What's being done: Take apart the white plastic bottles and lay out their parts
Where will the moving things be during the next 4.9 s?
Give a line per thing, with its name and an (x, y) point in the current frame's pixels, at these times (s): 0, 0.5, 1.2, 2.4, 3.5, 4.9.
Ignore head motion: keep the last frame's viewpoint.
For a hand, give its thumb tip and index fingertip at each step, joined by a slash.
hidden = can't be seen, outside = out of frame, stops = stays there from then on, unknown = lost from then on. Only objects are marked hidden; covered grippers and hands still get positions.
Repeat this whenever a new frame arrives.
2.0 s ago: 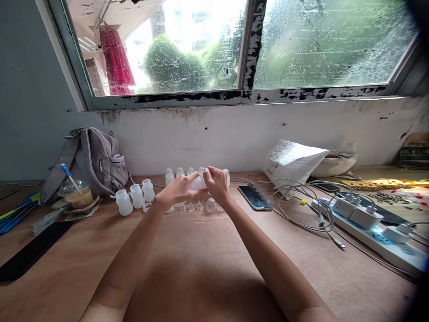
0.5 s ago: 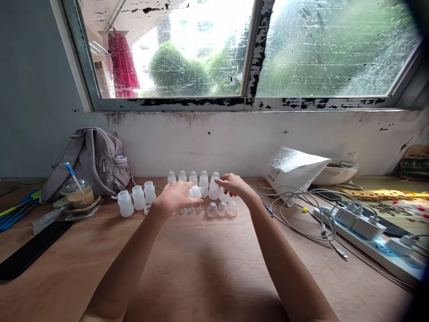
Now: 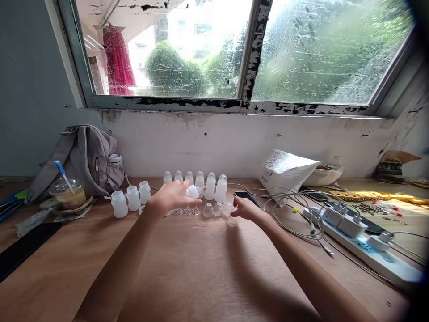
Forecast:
white plastic bottle: (188, 191) (192, 186) (198, 186) (175, 204) (162, 188) (156, 188)
white screw ring: (192, 191) (198, 182) (205, 185) (194, 191) (198, 199) (172, 218)
clear silicone nipple: (198, 191) (202, 180) hidden (199, 188) (200, 192) (176, 214)
left hand: (201, 201)/(187, 196) (196, 195)/(195, 178) (204, 195)/(198, 191) (192, 199)/(189, 198) (165, 182)/(161, 178) (180, 222)/(179, 212)
right hand: (233, 215)/(234, 208) (205, 186)/(206, 183) (203, 172)/(209, 184) (199, 186)/(201, 189) (201, 192)/(200, 191) (177, 211)/(180, 215)

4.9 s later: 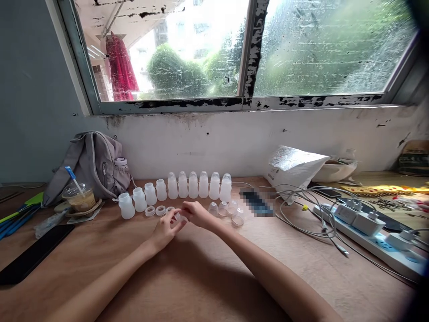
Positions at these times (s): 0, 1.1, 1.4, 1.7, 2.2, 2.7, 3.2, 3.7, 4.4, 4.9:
white screw ring: (177, 218) (148, 222) (148, 219) (149, 217) (148, 221) stops
white plastic bottle: (172, 187) (172, 187) (172, 187) (172, 187) (173, 187) (178, 198) (172, 234) stops
clear bottle cap: (172, 175) (172, 175) (172, 175) (172, 175) (172, 175) (184, 191) (194, 235) (193, 233) stops
white screw ring: (172, 180) (172, 180) (172, 180) (172, 180) (176, 193) (182, 211) (189, 235) (189, 234) stops
left hand: (185, 222)/(184, 213) (153, 224)/(153, 217) (153, 222)/(153, 212) (157, 219)/(158, 211) (173, 183)/(171, 173) (182, 200)/(186, 190) (192, 242)/(198, 225) (191, 242)/(195, 221) (193, 240)/(195, 219) (194, 239)/(193, 220)
right hand: (182, 211)/(185, 215) (183, 220)/(184, 214) (184, 218)/(186, 213) (186, 216)/(186, 213) (205, 224)/(201, 224) (207, 223)/(202, 223) (198, 237)/(193, 228) (198, 237)/(192, 226) (199, 234)/(192, 224) (199, 233)/(192, 221)

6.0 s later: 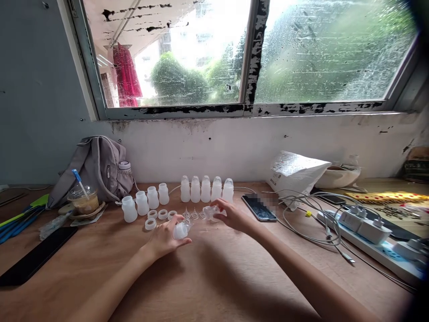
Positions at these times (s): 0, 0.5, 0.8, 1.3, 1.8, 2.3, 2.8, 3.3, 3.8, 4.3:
white plastic bottle: (174, 233) (169, 229) (178, 234) (186, 243) (186, 244) (183, 239) (183, 240) (182, 237) (183, 235) (179, 228)
clear bottle cap: (208, 212) (229, 222) stops
white screw ring: (182, 230) (178, 225) (186, 230) (192, 240) (192, 241) (191, 235) (192, 237) (191, 233) (192, 229) (200, 230)
clear silicone nipple: (187, 228) (184, 222) (192, 227) (197, 238) (196, 239) (197, 232) (197, 234) (197, 229) (199, 225) (205, 225)
left hand: (189, 240)/(183, 221) (181, 232)/(178, 220) (190, 240)/(184, 228) (192, 251)/(190, 238) (194, 251)/(190, 237) (193, 245)/(187, 235) (193, 247)/(188, 235) (192, 244)/(187, 233) (192, 243)/(186, 230) (184, 230)/(180, 215)
right hand: (215, 215)/(210, 208) (229, 221)/(226, 214) (200, 236)/(199, 219) (193, 248)/(189, 234) (195, 238)/(195, 235) (198, 229)/(198, 228) (199, 228)/(207, 238) (199, 225)/(205, 233) (202, 223)/(204, 227) (206, 225)/(206, 226)

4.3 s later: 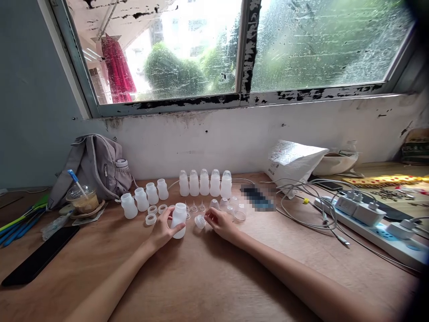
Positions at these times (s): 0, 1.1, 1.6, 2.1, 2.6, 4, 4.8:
white plastic bottle: (178, 222) (173, 186) stops
white screw ring: (200, 222) (200, 225) (200, 225) (198, 223) (187, 235) (164, 221) (162, 218)
clear silicone nipple: (204, 217) (204, 221) (204, 222) (202, 221) (192, 233) (198, 220) (196, 215)
left hand: (184, 223)/(179, 209) (177, 186)/(173, 179) (175, 188)/(173, 178) (190, 221)/(189, 206) (188, 241)/(190, 227) (167, 224)/(165, 222) (164, 221)/(163, 219)
right hand: (205, 217)/(206, 218) (206, 221)/(204, 221) (206, 222)/(203, 221) (205, 219)/(203, 220) (194, 236)/(193, 231) (204, 223)/(203, 219) (201, 226)/(195, 222)

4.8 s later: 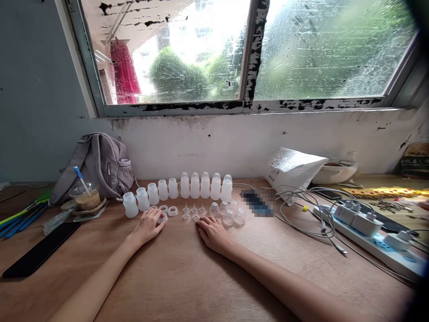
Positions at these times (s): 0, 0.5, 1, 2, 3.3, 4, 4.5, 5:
white plastic bottle: (185, 186) (185, 186) (186, 186) (176, 232) (177, 233) (177, 234) (173, 230) (174, 231)
clear bottle cap: (185, 175) (185, 175) (185, 176) (197, 229) (197, 228) (197, 228) (199, 216) (216, 218)
white screw ring: (185, 180) (185, 180) (186, 180) (192, 230) (191, 230) (192, 230) (186, 227) (187, 228)
left hand: (164, 221)/(163, 219) (176, 204)/(180, 196) (189, 185)/(188, 176) (194, 235)/(196, 218) (194, 237)/(196, 221) (195, 237)/(198, 218) (191, 233)/(190, 213) (188, 232)/(189, 221)
right hand: (201, 228)/(195, 224) (200, 229)/(195, 224) (202, 229)/(198, 226) (200, 232)/(199, 223) (200, 233)/(197, 224) (200, 232)/(197, 223) (205, 220)/(202, 210) (221, 215)/(215, 209)

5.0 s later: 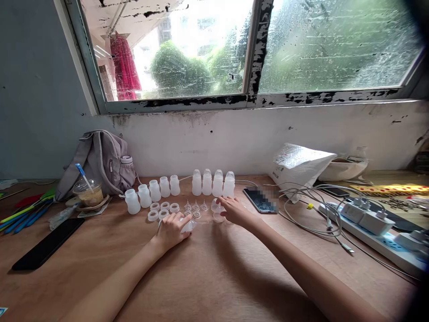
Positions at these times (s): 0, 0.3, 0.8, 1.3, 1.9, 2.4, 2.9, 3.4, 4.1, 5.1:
white plastic bottle: (176, 227) (183, 224) (194, 235) (188, 248) (186, 248) (191, 234) (184, 217) (178, 213) (184, 182) (186, 183)
white screw ring: (189, 224) (190, 219) (198, 228) (200, 228) (200, 228) (205, 211) (210, 220) (209, 231) (208, 230) (207, 214)
clear silicone nipple: (194, 223) (194, 215) (201, 222) (204, 220) (205, 219) (210, 207) (212, 214) (211, 224) (209, 224) (208, 208)
left hand: (190, 229)/(191, 218) (198, 228)/(190, 212) (201, 246)/(202, 232) (198, 253)/(203, 244) (196, 251)/(201, 245) (191, 222)/(201, 221) (188, 222)/(184, 203) (181, 218)/(180, 210) (187, 181)/(185, 176) (190, 176)/(189, 173)
right hand: (223, 213)/(217, 206) (204, 223)/(202, 210) (197, 228)/(201, 226) (205, 215)/(211, 220) (207, 214)/(214, 218) (213, 204)/(214, 205) (213, 212)/(211, 214) (210, 222)/(209, 223) (210, 229)/(207, 224) (207, 208)/(207, 206)

